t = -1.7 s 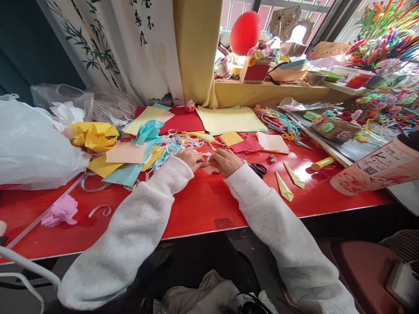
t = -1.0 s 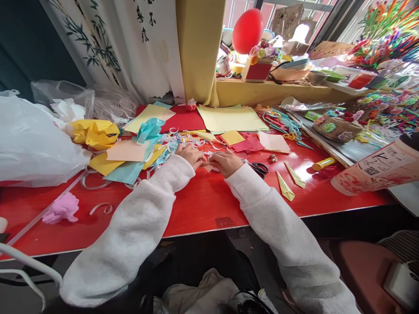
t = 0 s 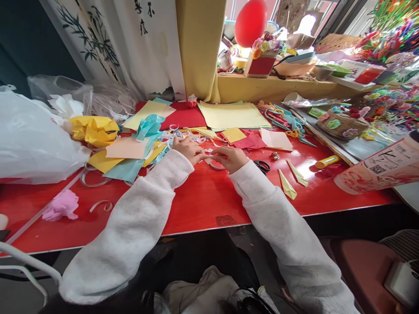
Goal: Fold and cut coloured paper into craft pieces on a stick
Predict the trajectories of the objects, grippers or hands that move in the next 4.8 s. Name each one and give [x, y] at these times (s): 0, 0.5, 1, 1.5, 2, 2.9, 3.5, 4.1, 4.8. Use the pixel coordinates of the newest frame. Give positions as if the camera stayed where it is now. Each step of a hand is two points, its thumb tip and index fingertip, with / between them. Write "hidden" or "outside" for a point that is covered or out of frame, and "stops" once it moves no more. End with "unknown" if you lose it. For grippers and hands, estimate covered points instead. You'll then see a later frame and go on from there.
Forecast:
rolled peach paper stick: [209, 157] [211, 139] [211, 138] [210, 139] [212, 136] [215, 133] [213, 136] [212, 139] [211, 139]
left hand: [208, 154]/[202, 157] [210, 146]/[214, 144] [208, 150]/[211, 147] [210, 149]/[211, 148] [210, 143]/[207, 139] [210, 144]/[214, 143] [209, 142]/[209, 143] [211, 144]/[211, 143] [211, 143]/[212, 143]
right hand: [212, 157]/[210, 154] [218, 144]/[214, 150] [216, 144]/[212, 148] [216, 145]/[212, 149] [220, 142]/[214, 147] [224, 138]/[220, 150] [222, 141]/[218, 149] [221, 142]/[217, 149] [220, 144]/[217, 147]

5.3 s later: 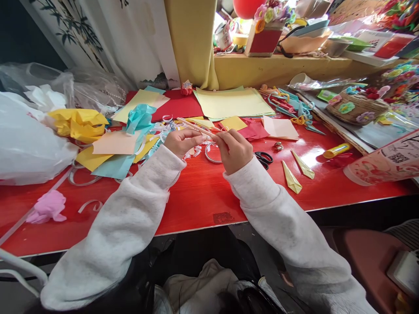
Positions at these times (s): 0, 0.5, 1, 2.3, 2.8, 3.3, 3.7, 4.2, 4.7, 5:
left hand: [208, 137]/[208, 135] [209, 138]/[209, 136] [210, 138]/[210, 138] [204, 143]/[204, 135] [204, 145]/[205, 138] [207, 146]/[207, 138] [210, 147]/[209, 145] [209, 144]/[209, 142] [205, 139]/[206, 139] [192, 131]/[192, 132]
right hand: [216, 136]/[212, 138] [216, 136]/[213, 138] [216, 137]/[216, 142] [219, 133]/[215, 141] [216, 135]/[213, 142] [215, 135]/[212, 142] [214, 137]/[210, 147] [214, 138]/[209, 145] [217, 133]/[212, 145] [219, 132]/[214, 144]

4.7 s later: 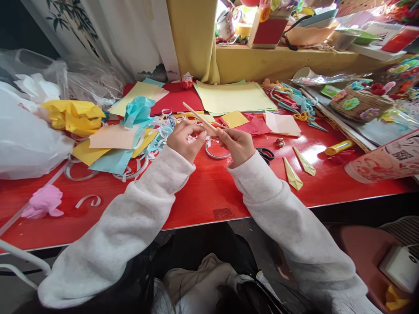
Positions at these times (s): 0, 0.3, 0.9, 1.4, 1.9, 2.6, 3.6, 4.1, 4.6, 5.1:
rolled peach paper stick: [208, 124] [210, 122] [206, 136] [205, 142] [205, 147] [204, 151] [205, 152] [205, 149] [207, 145] [208, 138]
left hand: [206, 133]/[207, 133] [192, 124]/[192, 126] [203, 137]/[206, 126] [199, 140]/[203, 140] [205, 141]/[203, 148] [207, 148]/[201, 156] [210, 151]/[204, 154] [209, 147]/[205, 154] [211, 146]/[206, 150] [207, 139]/[201, 139]
right hand: [219, 127]/[213, 140] [220, 126]/[215, 138] [211, 135]/[212, 147] [209, 139]/[210, 139] [210, 144]/[212, 144] [208, 145]/[209, 149] [208, 146]/[209, 149] [206, 146]/[209, 147] [210, 143]/[212, 144] [213, 138]/[216, 137]

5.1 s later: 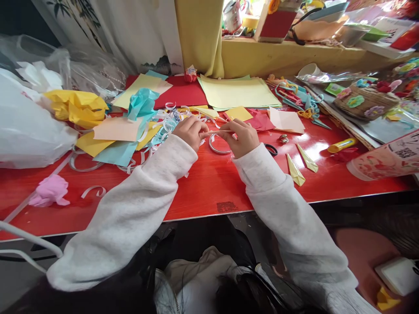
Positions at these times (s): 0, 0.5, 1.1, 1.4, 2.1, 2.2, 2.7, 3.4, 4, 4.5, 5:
rolled peach paper stick: [213, 132] [216, 126] [217, 133] [222, 133] [215, 145] [215, 146] [218, 152] [219, 152] [218, 161] [296, 199] [331, 213]
left hand: [212, 133]/[206, 133] [216, 135]/[206, 138] [225, 139]/[214, 142] [227, 136]/[220, 139] [215, 119]/[207, 125] [217, 123]/[207, 127] [213, 124]/[205, 133] [206, 119]/[207, 133] [214, 134]/[211, 138] [216, 128]/[220, 133] [298, 167]/[300, 148]
right hand: [218, 132]/[220, 131] [220, 130]/[218, 109] [220, 128]/[206, 125] [228, 121]/[215, 124] [213, 133]/[207, 142] [213, 133]/[207, 144] [209, 138]/[206, 148] [208, 140]/[207, 148] [207, 142]/[208, 150] [289, 182]/[272, 175] [327, 194]/[322, 186]

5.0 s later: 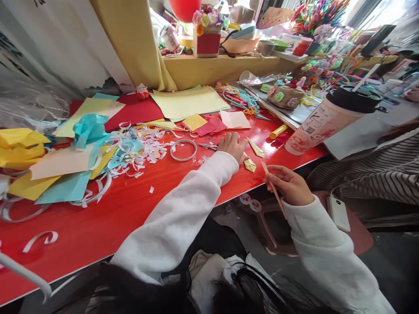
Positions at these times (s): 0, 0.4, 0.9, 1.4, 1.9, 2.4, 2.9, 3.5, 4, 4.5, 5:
rolled peach paper stick: [274, 189] [266, 191] [265, 193] [235, 184] [231, 182] [227, 183] [226, 183] [225, 184] [214, 177] [213, 177] [195, 169]
folded yellow paper petal: [249, 163] [255, 164] [255, 168] [219, 162] [206, 153] [204, 156] [204, 155] [205, 152] [191, 144] [195, 148] [172, 143]
folded yellow paper petal: [257, 149] [257, 149] [257, 149] [257, 149] [257, 149] [257, 149] [257, 149] [257, 149] [257, 149] [252, 145] [190, 115]
left hand: [248, 158]/[246, 142] [247, 168]/[246, 161] [245, 158]/[257, 163] [223, 164]/[222, 162] [209, 152]/[209, 150] [208, 154]/[210, 151] [208, 153]/[210, 151] [218, 159]/[215, 160] [205, 147]/[203, 151] [206, 148]/[204, 150] [178, 143]/[179, 143]
right hand: [267, 175]/[265, 169] [264, 176]/[261, 173] [261, 178]/[257, 178] [230, 179]/[227, 177] [227, 172]/[229, 158] [220, 173]/[219, 161] [219, 172]/[219, 163] [217, 171]/[217, 167] [210, 179]/[205, 177] [258, 150]/[260, 147] [194, 116]/[191, 116]

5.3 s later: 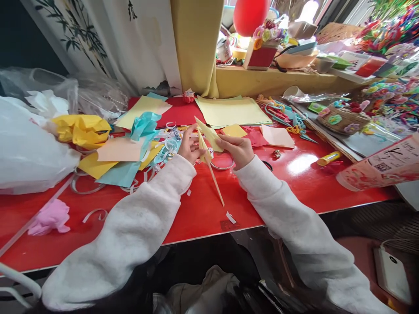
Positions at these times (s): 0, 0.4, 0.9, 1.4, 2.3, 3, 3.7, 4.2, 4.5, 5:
rolled peach paper stick: [215, 181] [220, 192] [233, 169] [228, 175] hidden [225, 171] [225, 178] [225, 178] [226, 177] [224, 181]
folded yellow paper petal: [204, 151] [211, 160] [213, 155] [209, 167] [205, 171] [215, 137] hidden hidden hidden hidden
folded yellow paper petal: [210, 135] [218, 135] [216, 139] [208, 140] [183, 115] [201, 135] [205, 146] stops
left hand: [209, 150]/[200, 129] [214, 148]/[211, 139] [208, 150]/[202, 143] unknown
right hand: [218, 139]/[214, 135] [224, 139]/[220, 133] [221, 145]/[224, 125] [217, 147]/[216, 131] [207, 177]/[209, 166] [217, 152]/[212, 145] [214, 152]/[205, 148] [220, 140]/[204, 149] [220, 140]/[204, 149] [216, 144]/[206, 149]

